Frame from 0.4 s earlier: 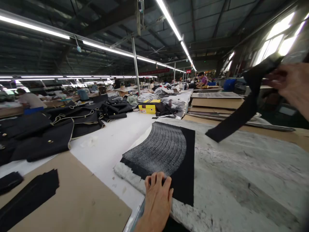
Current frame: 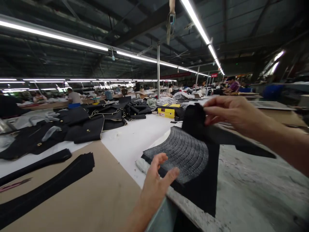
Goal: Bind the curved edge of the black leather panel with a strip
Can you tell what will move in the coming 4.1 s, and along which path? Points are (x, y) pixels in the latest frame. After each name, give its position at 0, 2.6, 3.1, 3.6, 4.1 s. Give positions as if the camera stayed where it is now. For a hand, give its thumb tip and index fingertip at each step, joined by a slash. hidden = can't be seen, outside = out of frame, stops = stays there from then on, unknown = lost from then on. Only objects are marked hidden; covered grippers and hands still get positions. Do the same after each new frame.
curved black leather panel: (215, 134) outside stops

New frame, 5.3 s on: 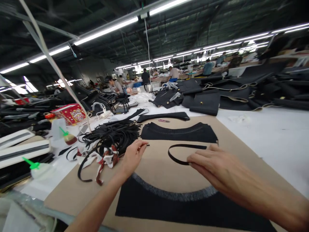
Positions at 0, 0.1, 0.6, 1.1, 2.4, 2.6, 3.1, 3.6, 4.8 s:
thin black binding strip: (171, 155) (170, 159) (197, 199) (189, 203) (188, 200) (187, 200) (183, 200) (181, 199) (190, 199)
left hand: (147, 145)/(151, 144) (164, 153)/(168, 145) (178, 194)/(178, 204) (172, 200)/(175, 206) (172, 196)/(176, 197) (172, 196)/(176, 198) (168, 195)/(171, 196) (167, 195)/(170, 197) (175, 200)/(187, 196)
right hand: (194, 162)/(196, 171) (194, 167)/(196, 177) (217, 193)/(226, 209) (211, 205)/(217, 219) (204, 194)/(210, 205) (204, 195)/(208, 205) (197, 195)/(202, 206) (194, 194)/(199, 205) (199, 197)/(202, 198)

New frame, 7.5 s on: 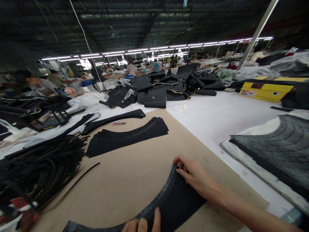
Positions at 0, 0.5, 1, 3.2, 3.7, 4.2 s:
thin black binding strip: (151, 212) (150, 214) (144, 222) (131, 228) (132, 223) outside
right hand: (180, 169)/(175, 166) (179, 169)/(178, 167) (177, 168)/(179, 171) outside unknown

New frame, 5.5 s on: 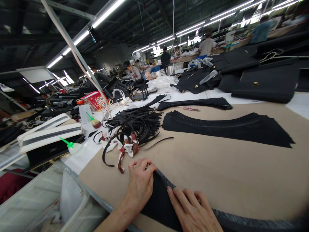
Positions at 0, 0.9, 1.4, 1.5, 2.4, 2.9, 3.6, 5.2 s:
curved black leather panel: (167, 209) (167, 209) (167, 209) (167, 209) (156, 206) (155, 205) (153, 209) (148, 206)
thin black binding strip: (203, 214) (203, 214) (205, 214) (204, 214) (199, 212) (198, 214) (198, 215) (190, 206)
left hand: (149, 171)/(157, 172) (153, 173)/(155, 172) (154, 172)/(154, 168) (152, 171)/(153, 163) (153, 173)/(157, 175) (153, 172)/(159, 176) (143, 180)/(156, 178) (146, 185)/(154, 177)
right hand: (180, 203)/(170, 190) (177, 204)/(169, 189) (179, 203)/(170, 190) (179, 203)/(169, 190) (165, 183)/(162, 181) (170, 189)/(158, 181) (169, 196)/(160, 180) (161, 187)/(149, 173)

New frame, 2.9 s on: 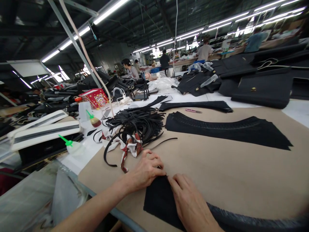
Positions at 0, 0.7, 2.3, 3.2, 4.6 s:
curved black leather panel: (167, 206) (165, 210) (159, 207) outside outside
thin black binding strip: (210, 215) (210, 215) (201, 207) (243, 230) (249, 230)
left hand: (161, 172)/(167, 177) (151, 180)/(164, 178) (154, 186)/(162, 177) (171, 188)/(181, 186) (174, 190)/(185, 192)
right hand: (179, 190)/(166, 181) (178, 197)/(168, 180) (169, 187)/(156, 173) (188, 196)/(181, 190) (198, 206)/(188, 200)

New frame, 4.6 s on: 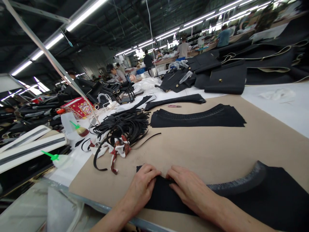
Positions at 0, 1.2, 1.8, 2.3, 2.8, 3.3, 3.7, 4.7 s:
curved black leather panel: (205, 201) (205, 202) (207, 204) (205, 203) (203, 205) (204, 207) (206, 208) (177, 207)
thin black binding strip: (208, 192) (208, 193) (209, 195) (211, 194) (209, 193) (210, 194) (211, 195) (205, 198)
left hand: (155, 177)/(164, 176) (152, 177)/(159, 175) (163, 183)/(175, 184) (169, 185)/(177, 189) (168, 194)/(181, 184) (170, 198)/(184, 187) (186, 207)/(196, 192) (138, 179)/(133, 166)
right hand: (174, 185)/(166, 182) (173, 185)/(168, 183) (180, 189)/(176, 185) (184, 190)/(180, 189) (193, 192)/(192, 197) (201, 194)/(200, 201) (201, 195)/(199, 201) (161, 177)/(160, 183)

